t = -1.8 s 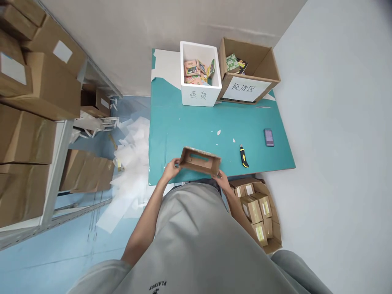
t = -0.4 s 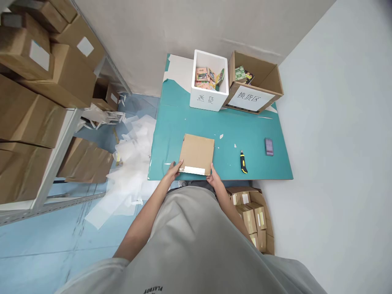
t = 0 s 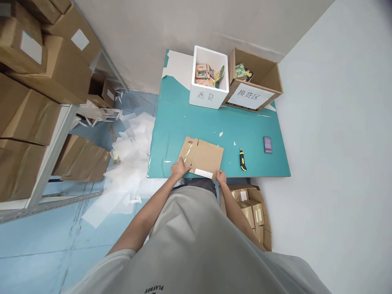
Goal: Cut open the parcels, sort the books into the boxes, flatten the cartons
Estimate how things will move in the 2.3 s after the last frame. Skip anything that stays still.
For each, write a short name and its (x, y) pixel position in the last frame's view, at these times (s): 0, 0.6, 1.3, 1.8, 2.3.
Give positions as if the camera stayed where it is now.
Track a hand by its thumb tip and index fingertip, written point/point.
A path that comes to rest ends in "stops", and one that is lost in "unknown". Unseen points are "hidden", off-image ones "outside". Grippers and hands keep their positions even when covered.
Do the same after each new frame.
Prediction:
empty brown carton with white label: (201, 158) (199, 162) (227, 263) outside outside
left hand: (192, 167)/(183, 160) (185, 164)/(179, 161) (223, 249)/(221, 242) outside outside

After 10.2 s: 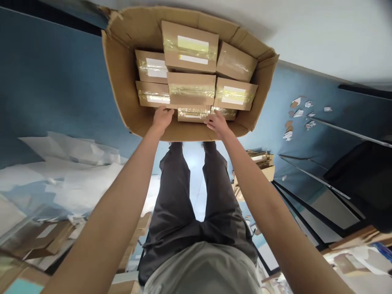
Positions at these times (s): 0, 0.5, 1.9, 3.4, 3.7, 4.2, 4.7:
plain parcel with yellowish tape: (192, 89) (190, 87) hidden hidden outside stops
parcel with yellow tape over white label: (235, 95) (235, 95) (235, 95) (225, 108) (164, 212) hidden outside
left hand: (175, 111)/(170, 107) (175, 99)/(167, 91) unknown
right hand: (207, 115)/(212, 108) (209, 101)/(213, 95) unknown

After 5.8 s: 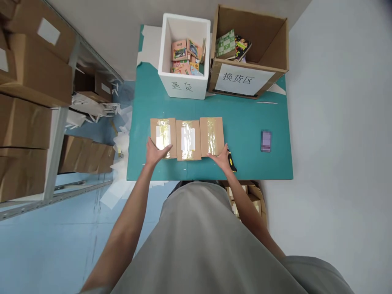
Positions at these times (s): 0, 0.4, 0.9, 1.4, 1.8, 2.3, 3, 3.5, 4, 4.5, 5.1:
taped parcel with white labels: (188, 140) (196, 124) (203, 111) (202, 108) stops
plain parcel with yellowish tape: (212, 136) (218, 123) (223, 109) stops
parcel with yellow tape over white label: (164, 138) (172, 119) (181, 105) stops
left hand: (173, 145)/(151, 137) (179, 127)/(157, 116) (186, 108)/(165, 101) (189, 107)/(172, 99) (186, 108)/(171, 99) (186, 108)/(177, 99) (181, 108)/(178, 103) (189, 140)/(185, 133) (192, 149)/(191, 141) (192, 149)/(191, 140) (198, 152)/(198, 147)
right hand: (207, 154)/(227, 144) (211, 140)/(232, 132) (218, 125)/(237, 119) (220, 123)/(239, 117) (224, 122)/(238, 117) (222, 123)/(236, 116) (204, 143)/(211, 138) stops

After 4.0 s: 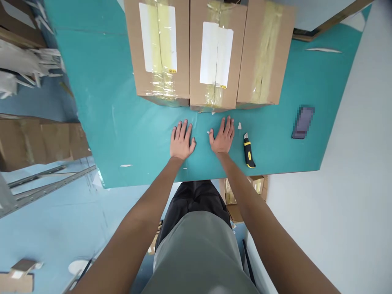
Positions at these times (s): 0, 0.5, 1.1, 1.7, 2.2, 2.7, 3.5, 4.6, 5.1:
parcel with yellow tape over white label: (159, 49) (159, 49) (159, 49) (159, 49) (159, 49) (159, 49) (155, 47) (166, 120) (183, 155)
left hand: (194, 139)/(192, 124) (195, 139)/(192, 124) (204, 145)/(203, 135) (179, 158)/(176, 155) (182, 157)/(163, 152) (181, 103)/(137, 67) (192, 63)/(171, 31) (190, 133)/(174, 110) (184, 188)/(194, 167)
right hand: (212, 129)/(224, 118) (213, 129)/(224, 118) (213, 129)/(224, 117) (213, 129)/(224, 118) (212, 129)/(224, 118) (212, 130)/(224, 118) (211, 133)/(215, 120) (211, 126)/(217, 107) (218, 143)/(215, 129)

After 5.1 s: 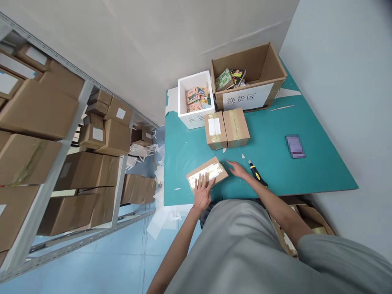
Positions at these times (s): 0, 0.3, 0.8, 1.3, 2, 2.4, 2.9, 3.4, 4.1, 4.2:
parcel with yellow tape over white label: (206, 175) (207, 176) (211, 177) (215, 179) (216, 177) (214, 182) (217, 186) (215, 181) (218, 174) (221, 172)
left hand: (207, 194)/(212, 178) (200, 195)/(184, 183) (196, 187)/(192, 185) (196, 189)/(197, 190) (202, 198)/(201, 194) (193, 191)/(195, 189) (197, 196)/(196, 194) (200, 193)/(198, 190) (209, 188)/(204, 181) (215, 189)/(211, 180)
right hand: (230, 170)/(226, 161) (230, 183)/(226, 173) (230, 175)/(226, 171) (235, 179)/(234, 178) (237, 187)/(236, 183) (231, 174)/(232, 172) (239, 182)/(238, 181) (234, 179)/(231, 176) (237, 175)/(238, 174) (241, 173)/(242, 173)

